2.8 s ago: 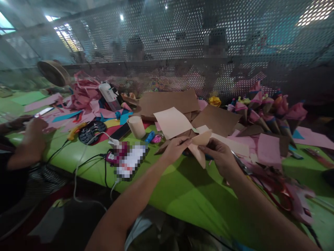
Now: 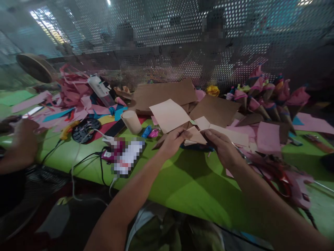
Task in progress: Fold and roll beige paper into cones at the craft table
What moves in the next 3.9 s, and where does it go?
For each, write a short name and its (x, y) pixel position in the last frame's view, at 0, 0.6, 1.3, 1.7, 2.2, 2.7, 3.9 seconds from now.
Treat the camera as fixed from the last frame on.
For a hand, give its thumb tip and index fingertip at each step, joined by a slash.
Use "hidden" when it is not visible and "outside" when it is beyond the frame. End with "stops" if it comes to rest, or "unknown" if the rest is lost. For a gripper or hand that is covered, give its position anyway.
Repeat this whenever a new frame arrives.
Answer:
small folded beige paper cone: (195, 137) (191, 136) (191, 136) (193, 135) (192, 135) (195, 132) (201, 132)
left hand: (193, 131)/(188, 138) (194, 135)/(189, 140) (196, 137)/(191, 140) (196, 136)/(193, 138) (197, 137)/(194, 135) (192, 135)/(189, 143) (188, 132)/(189, 137)
right hand: (202, 132)/(199, 137) (195, 141)/(197, 140) (199, 137)/(202, 135) (200, 137)/(202, 132) (201, 135)/(200, 133) (201, 133)/(203, 137) (205, 132)/(208, 136)

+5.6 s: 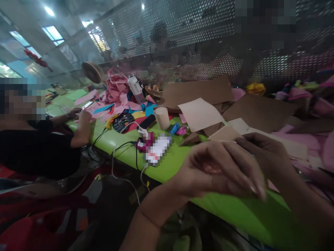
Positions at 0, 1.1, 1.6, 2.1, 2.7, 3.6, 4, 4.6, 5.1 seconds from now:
small folded beige paper cone: (225, 136) (228, 137) (230, 138) (237, 140) (236, 139) (227, 134) (227, 133) (229, 133) (230, 135)
left hand: (256, 198)/(226, 182) (225, 139)/(220, 140) (227, 139)/(222, 145) (226, 140)/(223, 147) (221, 137)/(218, 142) (221, 132)/(217, 136) (225, 132)/(217, 136) (227, 135)/(221, 137) (221, 138)/(215, 143)
right hand: (234, 139)/(235, 142) (231, 140)/(233, 142) (231, 141)/(232, 143) (236, 136)/(238, 141) (239, 135)/(239, 139) (231, 139)/(236, 147) (235, 136)/(235, 140) (238, 137)/(240, 131) (237, 137)/(238, 136)

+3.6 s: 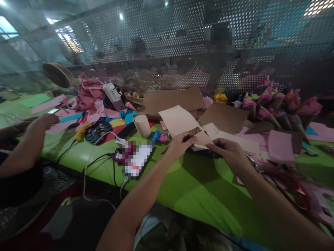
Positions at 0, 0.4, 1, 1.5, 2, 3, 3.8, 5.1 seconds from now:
small folded beige paper cone: (202, 140) (201, 139) (203, 139) (204, 141) (201, 142) (171, 150) stops
large beige paper sheet: (178, 120) (178, 120) (178, 120) (178, 120) (178, 120) (178, 120) (179, 116) (185, 210)
left hand: (198, 138)/(195, 142) (201, 138)/(195, 142) (202, 141)/(198, 142) (198, 143)/(194, 148) (196, 140)/(190, 144) (175, 146)/(170, 146) (177, 133)/(178, 133) (189, 239)/(194, 235)
right hand: (206, 144)/(211, 151) (209, 141)/(210, 144) (211, 142)/(212, 136) (210, 142)/(212, 141) (207, 145)/(209, 139) (195, 172)/(193, 170) (187, 174)/(180, 159) (196, 175)/(188, 165)

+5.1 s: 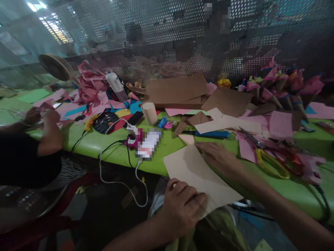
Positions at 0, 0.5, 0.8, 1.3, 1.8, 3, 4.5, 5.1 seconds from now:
large beige paper sheet: (198, 176) (198, 166) (200, 157) (205, 156) (208, 152) (211, 151) stops
left hand: (200, 201)/(205, 197) (208, 187)/(210, 184) (218, 183)/(220, 179) (203, 171)/(204, 174) (199, 156)/(198, 158) (197, 155)/(195, 156) (213, 186)/(223, 167) (212, 186)/(219, 166)
right hand: (203, 154)/(194, 146) (208, 145)/(199, 135) (232, 182)/(222, 169) (240, 175)/(235, 175) (239, 169)/(235, 167) (241, 168)/(235, 165) (242, 168)/(236, 164) (228, 186)/(220, 168)

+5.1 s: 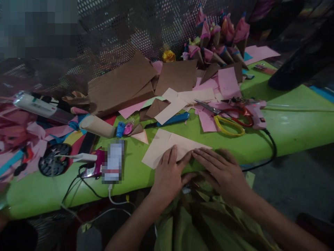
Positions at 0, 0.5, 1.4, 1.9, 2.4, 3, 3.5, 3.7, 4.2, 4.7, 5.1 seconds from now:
large beige paper sheet: (172, 149) (172, 149) (176, 150) (177, 158) (178, 169) (189, 164) (188, 162) (189, 163) (182, 155) (185, 152) (184, 153)
left hand: (191, 173)/(190, 151) (185, 179)/(183, 156) (163, 188)/(164, 172) (184, 196)/(177, 169) (169, 180)/(179, 169) (185, 182)/(185, 162) (172, 164)/(180, 158) (170, 173)/(176, 165) (170, 177)/(175, 168) (170, 178)/(171, 166) (169, 178)/(170, 158)
right hand: (201, 169)/(189, 156) (209, 166)/(197, 156) (207, 174)/(201, 168) (202, 192)/(193, 193) (191, 183)/(180, 172) (203, 169)/(194, 155) (219, 171)/(201, 162) (218, 168)/(201, 161) (208, 159)/(206, 160) (204, 155)/(217, 163) (202, 154)/(216, 162)

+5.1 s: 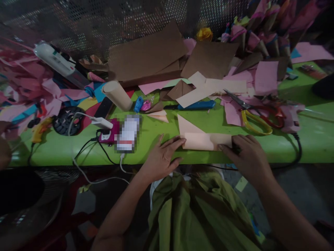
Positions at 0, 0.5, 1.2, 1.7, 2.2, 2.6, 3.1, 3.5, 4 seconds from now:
large beige paper sheet: (201, 138) (202, 150) (198, 142) (199, 139) (198, 139) (197, 138) (197, 138) (195, 138) (182, 136)
left hand: (181, 158)/(185, 141) (182, 161)/(190, 150) (183, 155)/(187, 154) (182, 148)/(182, 143) (181, 150)/(185, 147) (215, 171)/(219, 152) (213, 171)/(214, 150) (192, 169)/(198, 152) (190, 160)/(191, 146)
right hand: (219, 143)/(232, 153) (238, 157)/(225, 154) (231, 149)/(224, 150) (225, 144)/(230, 149) (225, 144)/(226, 139) (225, 143)/(224, 132) (223, 162)/(214, 151) (227, 162)/(218, 151) (215, 121)/(208, 115)

